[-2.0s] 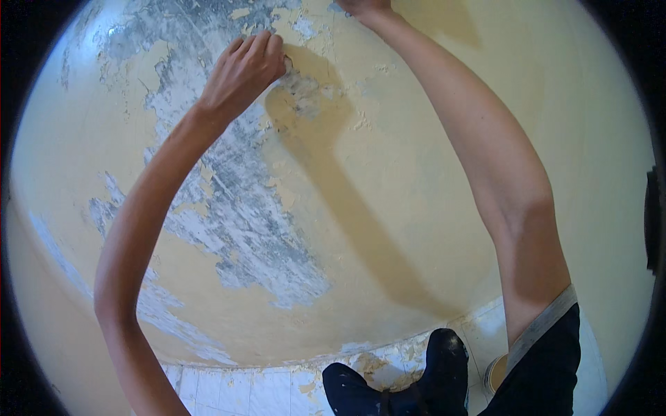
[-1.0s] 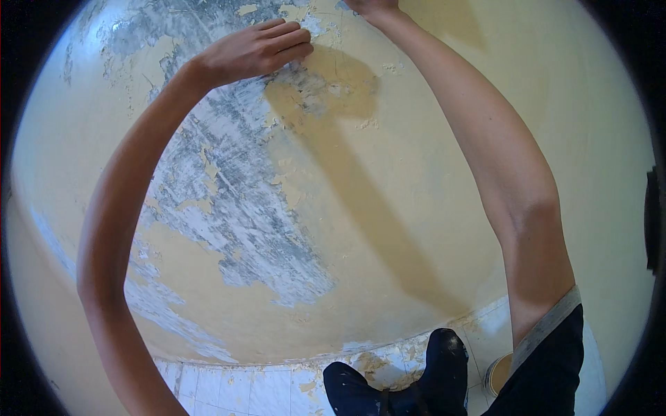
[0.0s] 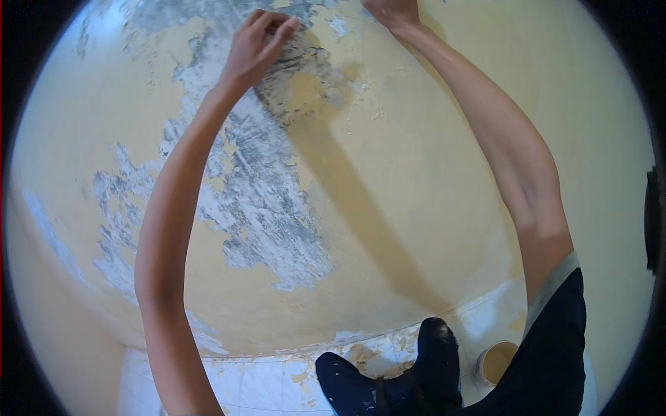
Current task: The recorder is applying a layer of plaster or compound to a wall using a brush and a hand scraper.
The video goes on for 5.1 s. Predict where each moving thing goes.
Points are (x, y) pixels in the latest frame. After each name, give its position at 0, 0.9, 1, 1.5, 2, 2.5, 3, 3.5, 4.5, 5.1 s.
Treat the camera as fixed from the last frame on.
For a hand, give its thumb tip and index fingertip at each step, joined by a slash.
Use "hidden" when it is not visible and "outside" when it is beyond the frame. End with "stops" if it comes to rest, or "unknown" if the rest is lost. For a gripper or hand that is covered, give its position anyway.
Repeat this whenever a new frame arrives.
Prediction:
left hand: (294, 22)/(288, 19) (240, 9)/(257, 31) (240, 9)/(255, 32) (239, 10)/(260, 30) (235, 9)/(260, 27) (237, 10)/(256, 34) stops
right hand: outside (335, 54)/(355, 65) (333, 52)/(353, 63) (331, 51)/(353, 61) (331, 51)/(353, 57) (335, 53)/(356, 56) (338, 53)/(358, 53) (354, 50)/(363, 49) (354, 54)/(335, 52) (345, 50)/(343, 40)

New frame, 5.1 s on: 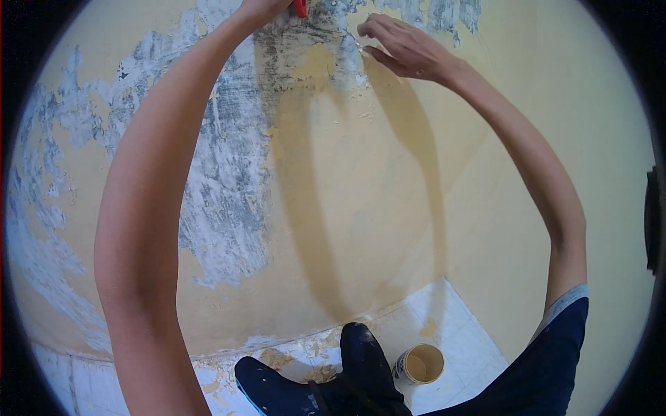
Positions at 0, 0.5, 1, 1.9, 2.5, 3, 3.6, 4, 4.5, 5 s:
wide paintbrush with red-tipped handle: (300, 6) (297, 5) (298, 1) outside (286, 6) (473, 187) (463, 324) (433, 369) (418, 368) (415, 369)
left hand: outside outside outside outside outside (480, 200)/(465, 196) (416, 277)/(398, 266) (409, 252)/(403, 239) (409, 248)/(407, 235) (408, 239)/(409, 227)
right hand: (365, 47)/(367, 38) (371, 33)/(384, 33) (356, 49)/(365, 42) (352, 53)/(369, 42) (376, 61)/(374, 57) (456, 246)/(461, 215) (462, 345)/(460, 340) (439, 375)/(443, 373) (424, 372)/(425, 372) (421, 374)/(422, 371)

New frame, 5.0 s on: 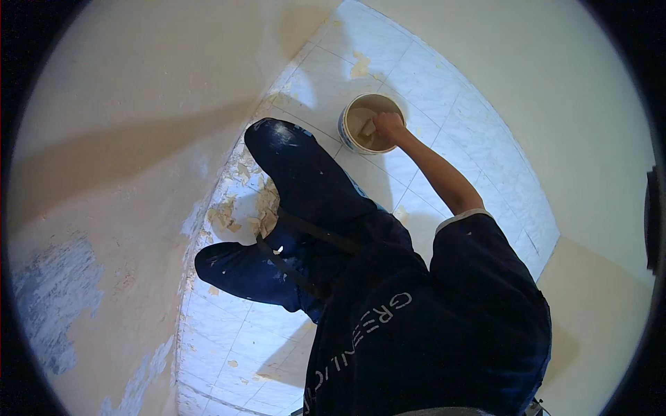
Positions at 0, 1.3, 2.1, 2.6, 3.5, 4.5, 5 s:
wide paintbrush with red-tipped handle: (368, 128) outside hidden hidden hidden hidden hidden
right hand: (378, 132)/(379, 127) outside unknown

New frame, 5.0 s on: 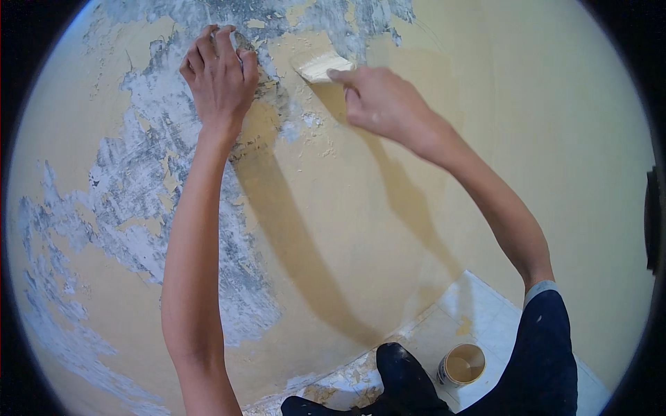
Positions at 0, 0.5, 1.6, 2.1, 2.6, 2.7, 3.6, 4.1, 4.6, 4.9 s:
wide paintbrush with red-tipped handle: (331, 70) (333, 119) (376, 119) (329, 135) (341, 132) (332, 112) (337, 118) (340, 183) (352, 182) (313, 122)
right hand: (361, 99)/(344, 76) (361, 150)/(341, 128) (397, 154)/(394, 132) (355, 154)/(337, 132) (370, 168)/(348, 140) (370, 161)/(348, 128) (365, 157)/(345, 137) (369, 195)/(345, 177) (377, 198)/(357, 178) (347, 162)/(325, 139)

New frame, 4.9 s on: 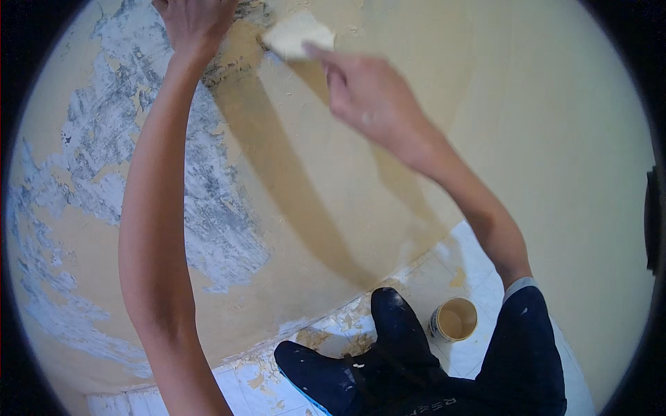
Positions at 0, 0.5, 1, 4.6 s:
wide paintbrush with red-tipped handle: (305, 40) (296, 26) (315, 103) (342, 185)
right hand: (344, 83)/(319, 59) (331, 70)/(305, 47) (343, 116)/(316, 95) (368, 229)/(366, 198)

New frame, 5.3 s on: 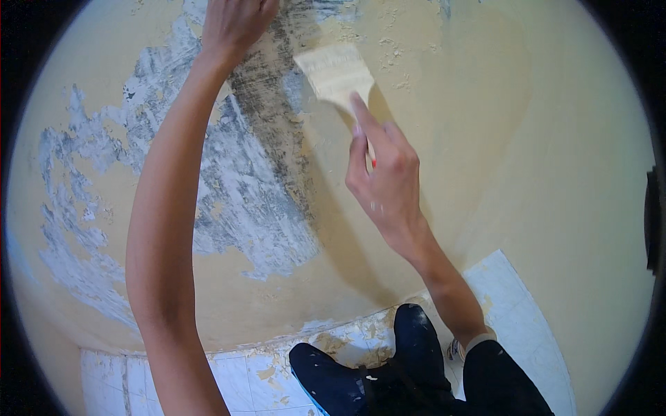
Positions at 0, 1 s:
wide paintbrush with red-tipped handle: (343, 85) (354, 134)
right hand: (360, 135)/(355, 98) (373, 192)/(365, 152)

